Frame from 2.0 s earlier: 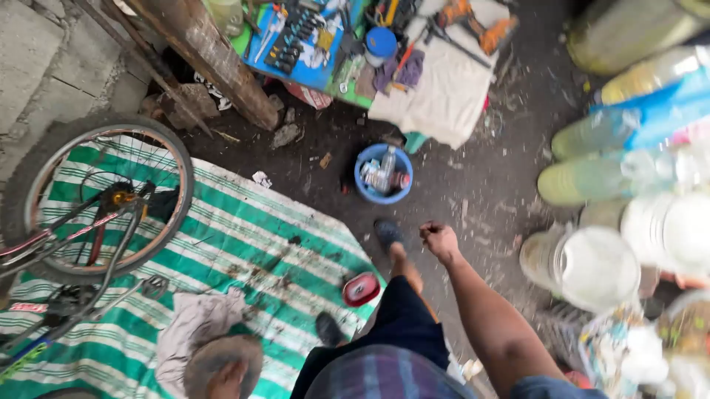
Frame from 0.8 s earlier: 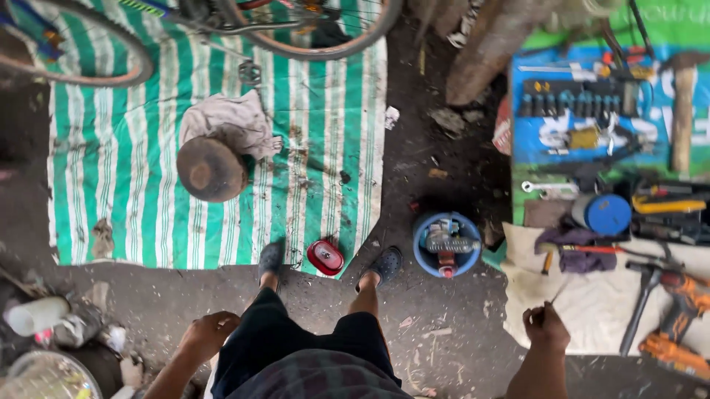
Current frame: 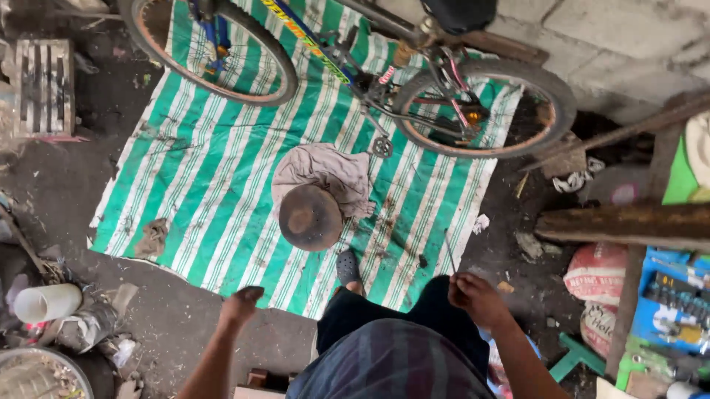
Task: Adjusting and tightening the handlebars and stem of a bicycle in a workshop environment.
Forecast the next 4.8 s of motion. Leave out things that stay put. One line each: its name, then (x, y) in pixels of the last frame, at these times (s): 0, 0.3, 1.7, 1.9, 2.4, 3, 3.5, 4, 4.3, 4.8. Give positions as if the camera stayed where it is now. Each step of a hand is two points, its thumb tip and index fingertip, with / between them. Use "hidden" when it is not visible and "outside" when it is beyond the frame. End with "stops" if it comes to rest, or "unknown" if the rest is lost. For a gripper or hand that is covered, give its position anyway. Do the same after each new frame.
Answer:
L-shaped hex key: (450, 257) (438, 150) hidden hidden outside outside outside outside outside hidden
mountain bike with purple grips: (353, 69) (353, 69) (306, 63) (312, 73) (317, 68) (305, 58) (305, 60) (304, 54) stops
left hand: (263, 290)/(264, 288) (298, 239)/(300, 238) outside outside outside outside outside outside outside outside
right hand: (461, 282)/(456, 285) (423, 172)/(415, 163) outside outside outside outside outside outside outside outside

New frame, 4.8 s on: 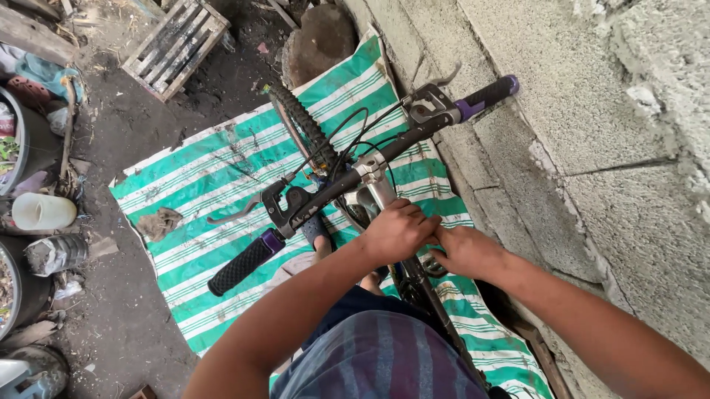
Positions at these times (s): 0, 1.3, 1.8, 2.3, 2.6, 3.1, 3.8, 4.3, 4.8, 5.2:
L-shaped hex key: hidden hidden hidden (427, 244) (418, 242) (410, 223) (409, 245) (408, 260) (407, 237) (405, 224)
mountain bike with purple grips: (393, 219) (377, 209) (381, 202) (383, 209) (381, 217) (381, 223) (381, 211) stops
left hand: (442, 241)/(431, 225) (424, 254)/(424, 236) (431, 242)/(418, 233) (410, 158)/(414, 128) (404, 156)/(402, 146) (404, 145)/(405, 152) (410, 121)/(407, 134) (415, 139)/(407, 130) (415, 140)/(422, 137) (418, 144)/(425, 140)
right hand: (434, 248)/(439, 240) (416, 271)/(425, 271) (433, 260)/(444, 266) (455, 232)/(451, 231) (465, 210)/(453, 213) (445, 159)/(440, 168) (342, 243)/(335, 239) (401, 266)/(416, 252) (408, 237)/(404, 230) (416, 217)/(405, 220)

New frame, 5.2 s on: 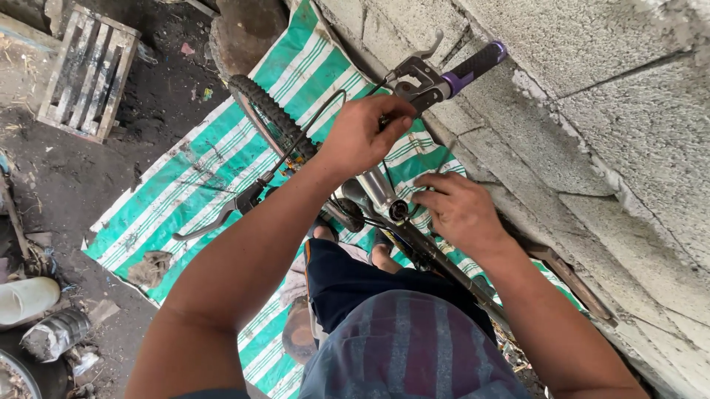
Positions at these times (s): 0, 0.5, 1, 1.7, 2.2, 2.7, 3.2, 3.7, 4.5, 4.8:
L-shaped hex key: (416, 206) (427, 185) (431, 222) (420, 205) (432, 211) (438, 218) (439, 205) (452, 216) (448, 215) (436, 216)
mountain bike with purple grips: (390, 207) (392, 206) (398, 225) (392, 226) stops
left hand: (408, 118)/(413, 111) (392, 103)/(406, 96) (426, 212)/(431, 212) (424, 215)/(428, 209) (417, 214)/(421, 203) (423, 219)/(422, 202) (428, 223)/(429, 206) (428, 226)/(430, 213) (422, 218)/(424, 210) (422, 224)/(424, 212)
right hand: (426, 195)/(415, 201) (427, 196)/(449, 160) (448, 228)/(440, 226) (440, 211)/(429, 209) (449, 212)/(444, 191) (443, 243)/(439, 203) (483, 204)/(486, 159) (436, 216)/(445, 207) (429, 215)/(436, 209) (435, 215)/(436, 221)

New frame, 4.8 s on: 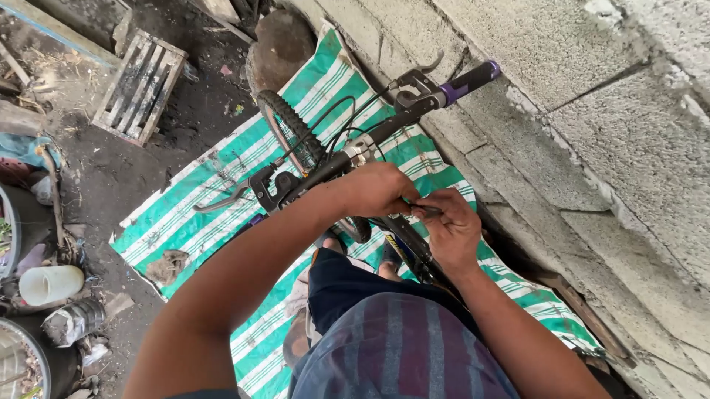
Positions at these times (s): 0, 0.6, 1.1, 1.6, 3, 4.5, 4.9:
L-shaped hex key: (426, 207) (429, 211) (429, 215) (428, 212) (439, 213) (436, 220) (430, 212)
mountain bike with purple grips: (388, 221) (392, 221) (395, 212) (390, 208) stops
left hand: (414, 216)/(418, 206) (411, 215)/(412, 203) (395, 194)/(405, 184) (375, 223)/(377, 203) (384, 224)/(383, 207) (400, 211)/(398, 189) (400, 210)/(399, 191)

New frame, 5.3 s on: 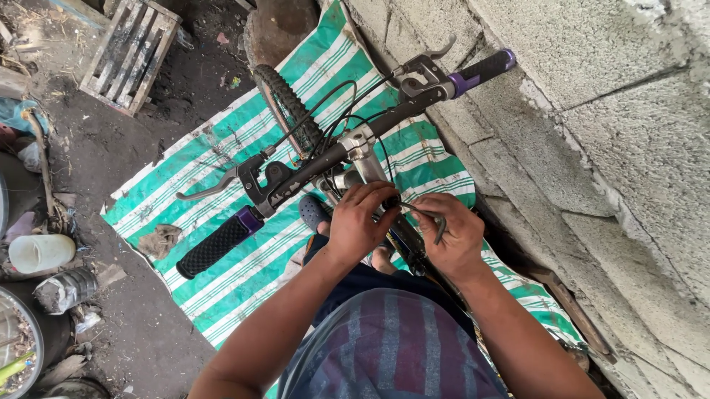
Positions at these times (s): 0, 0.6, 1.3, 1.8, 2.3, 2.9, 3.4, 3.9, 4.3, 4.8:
L-shaped hex key: (428, 215) (425, 218) (431, 215) (429, 215) (465, 201) (440, 210) (432, 209) (433, 207) (429, 208) (426, 210)
right hand: (412, 208)/(417, 202) (405, 210)/(415, 202) (410, 209)/(419, 198) (415, 207)/(418, 201) (454, 199)/(453, 195) (424, 206)/(419, 200) (416, 207)/(409, 195) stops

